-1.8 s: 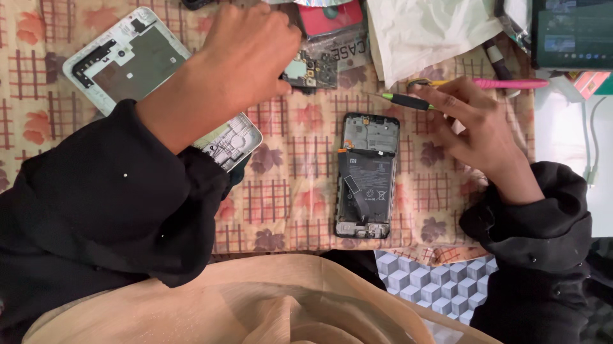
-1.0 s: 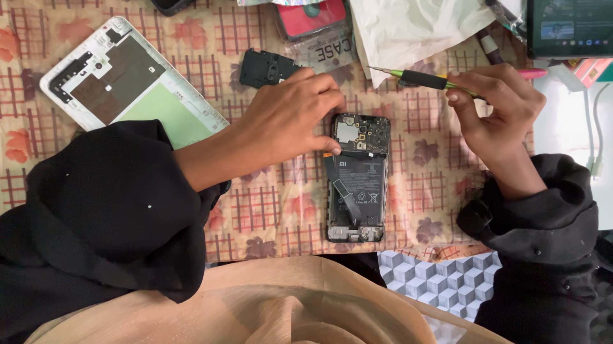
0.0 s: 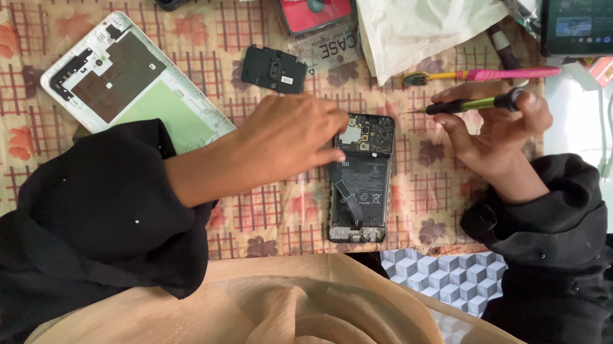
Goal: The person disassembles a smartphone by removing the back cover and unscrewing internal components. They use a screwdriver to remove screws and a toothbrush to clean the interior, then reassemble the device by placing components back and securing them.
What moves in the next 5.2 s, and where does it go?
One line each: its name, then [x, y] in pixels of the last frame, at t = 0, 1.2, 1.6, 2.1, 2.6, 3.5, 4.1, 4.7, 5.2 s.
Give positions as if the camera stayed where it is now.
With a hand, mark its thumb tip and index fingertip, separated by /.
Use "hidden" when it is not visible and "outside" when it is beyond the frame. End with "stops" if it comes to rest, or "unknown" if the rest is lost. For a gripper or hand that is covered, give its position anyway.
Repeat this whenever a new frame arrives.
green and black screwdriver: [466, 105] [455, 110] [453, 111] [451, 112] [447, 114] [453, 96] [451, 104] [446, 112] [442, 114]
left hand: [335, 159]/[327, 124] [351, 162]/[361, 152] [351, 160]/[368, 144] [362, 157]/[362, 145] [363, 157]/[363, 146] [354, 155]/[350, 149] [350, 152]/[355, 147] [338, 163]/[332, 125] [339, 145]/[342, 136]
right hand: [438, 115]/[508, 95] [429, 123]/[500, 102] [430, 124]/[496, 100] [428, 124]/[486, 103] [422, 129]/[476, 103] [425, 116]/[494, 78] [421, 122]/[484, 89] [421, 130]/[478, 102] [420, 127]/[470, 103]

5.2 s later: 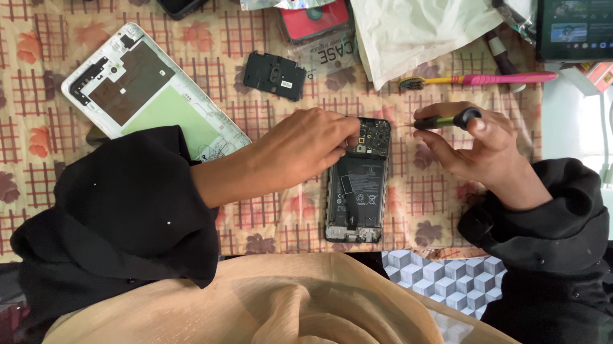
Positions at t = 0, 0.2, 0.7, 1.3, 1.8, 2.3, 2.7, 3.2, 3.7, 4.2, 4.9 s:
green and black screwdriver: [439, 122] [437, 124] [435, 126] [439, 122] [435, 128] stops
left hand: [339, 150]/[342, 142] [338, 155]/[342, 143] [324, 145]/[332, 143] [318, 162]/[314, 159] [337, 157]/[339, 145] [330, 151]/[335, 145] [330, 146]/[336, 144] [319, 151]/[311, 155] [314, 140]/[330, 147] [325, 146]/[329, 145] [254, 105]/[270, 53]
right hand: [418, 134]/[463, 113] [417, 138]/[466, 115] [415, 138]/[460, 122] [416, 137]/[464, 114] [415, 140]/[462, 127] [415, 139]/[457, 136] [414, 139]/[452, 139] [413, 141]/[451, 142] [413, 138]/[450, 135] [414, 140]/[452, 143] [414, 136]/[457, 133]

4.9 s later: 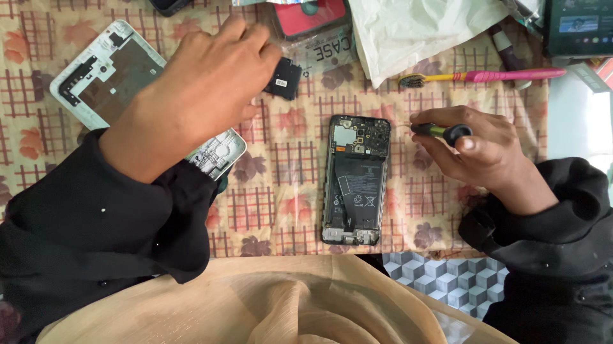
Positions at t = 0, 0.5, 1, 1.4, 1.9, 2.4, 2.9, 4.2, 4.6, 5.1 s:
green and black screwdriver: [432, 130] [432, 128] [427, 128] [428, 128] [429, 127] [469, 89] [421, 120] [412, 135] [407, 133] [418, 134]
black plastic motherboard cover: [279, 77] [272, 88] [357, 135] [358, 136] [359, 137] [362, 135] [361, 139] [364, 140] stops
left hand: [252, 105]/[268, 53] [260, 105]/[264, 54] [343, 157]/[349, 118] [348, 160]/[352, 125] [352, 159]/[351, 127] [354, 155]/[363, 126] stops
right hand: [414, 136]/[457, 134] [414, 139]/[459, 125] [413, 137]/[451, 133] [411, 140]/[450, 130] [411, 141]/[452, 131] [431, 111]/[527, 62] [397, 138]/[463, 110] [399, 143]/[448, 128] [390, 169]/[428, 137] [401, 150]/[437, 121]

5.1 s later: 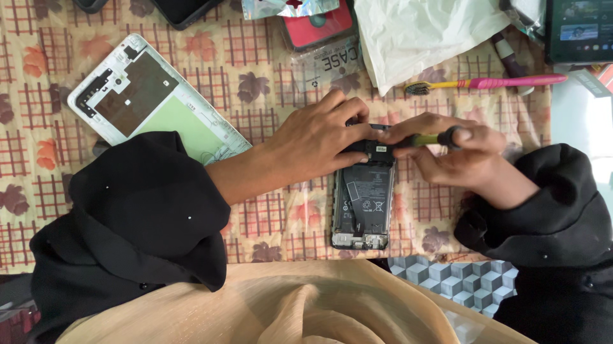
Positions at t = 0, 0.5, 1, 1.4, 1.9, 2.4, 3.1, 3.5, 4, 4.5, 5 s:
green and black screwdriver: [420, 140] [422, 138] [407, 127] [410, 126] [406, 142] [418, 130] [418, 142] [426, 135] [419, 135] [420, 145] [422, 135]
left hand: [361, 162]/[365, 135] [363, 162]/[366, 135] [363, 162]/[366, 135] [360, 162]/[369, 136] [359, 163]/[364, 138] [340, 167]/[357, 120] [355, 324]/[370, 312] [349, 172]/[351, 133] [344, 165]/[354, 118] [345, 164]/[353, 119] [346, 162]/[351, 123]
right hand: [404, 155]/[438, 127] [393, 160]/[420, 134] [387, 165]/[426, 124] [399, 151]/[438, 121] [389, 145]/[427, 123] [392, 162]/[456, 126] [391, 150]/[444, 127] [388, 151]/[462, 123] [393, 161]/[468, 129] [397, 148]/[456, 139] [394, 152]/[457, 133]

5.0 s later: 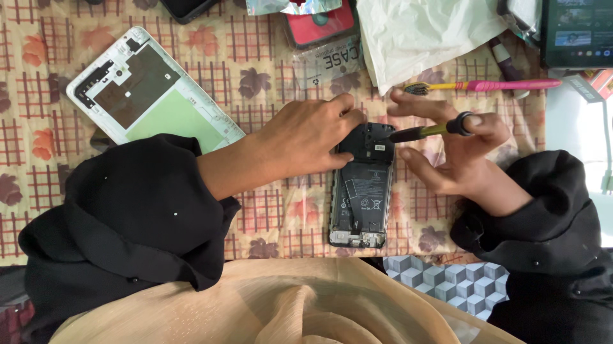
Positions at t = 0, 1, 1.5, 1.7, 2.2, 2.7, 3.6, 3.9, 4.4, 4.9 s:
green and black screwdriver: [424, 132] [451, 142] [427, 127] [423, 144] [423, 140] [413, 139] [423, 128] [418, 133] [420, 126] [420, 127]
left hand: [346, 159]/[352, 119] [343, 160]/[346, 125] [338, 146]/[340, 123] [339, 145]/[343, 118] [343, 160]/[346, 115] [343, 159]/[348, 112] [342, 160]/[342, 117] [342, 160]/[342, 115] stops
right hand: [395, 149]/[461, 129] [409, 152]/[475, 148] [399, 147]/[464, 112] [409, 160]/[453, 124] [462, 141]/[399, 147] [390, 156]/[446, 130] [412, 134]/[476, 109] [397, 137]/[445, 110] [393, 138]/[470, 105] [406, 134]/[458, 107]

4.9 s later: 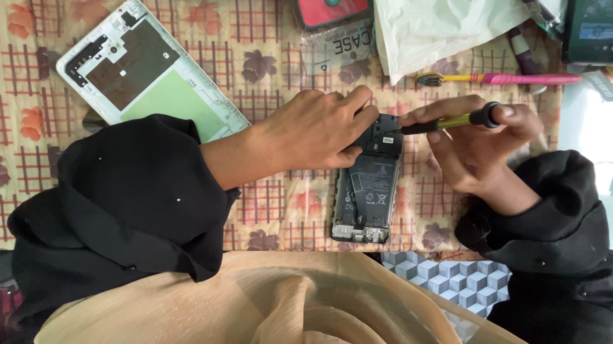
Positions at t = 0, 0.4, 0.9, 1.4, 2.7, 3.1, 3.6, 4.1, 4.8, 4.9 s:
green and black screwdriver: [442, 123] [453, 133] [486, 130] [459, 154] [435, 179] [429, 170] [462, 171] [453, 166] [455, 138] [448, 142]
phone motherboard: hidden hidden hidden [378, 140] [378, 140] [378, 140] [378, 140] [378, 138] [388, 134] [384, 111]
black plastic motherboard cover: [377, 136] [385, 137] [379, 138] [386, 134] [286, 80] stops
left hand: [352, 149]/[357, 108] [353, 130]/[352, 111] [350, 153]/[354, 111] [353, 130]/[361, 112] [344, 136]/[368, 124] [346, 139]/[364, 128] [352, 158]/[361, 116] [359, 167]/[368, 117] [384, 140]/[384, 125] [374, 114]/[372, 99]
right hand: [424, 130]/[487, 103] [427, 134]/[496, 131] [451, 133]/[564, 143] [477, 166]/[465, 153] [400, 172]/[409, 169] [390, 171]/[395, 162] [427, 151]/[430, 152] [419, 143]/[423, 144] [422, 124]/[444, 116] [417, 127]/[427, 121]

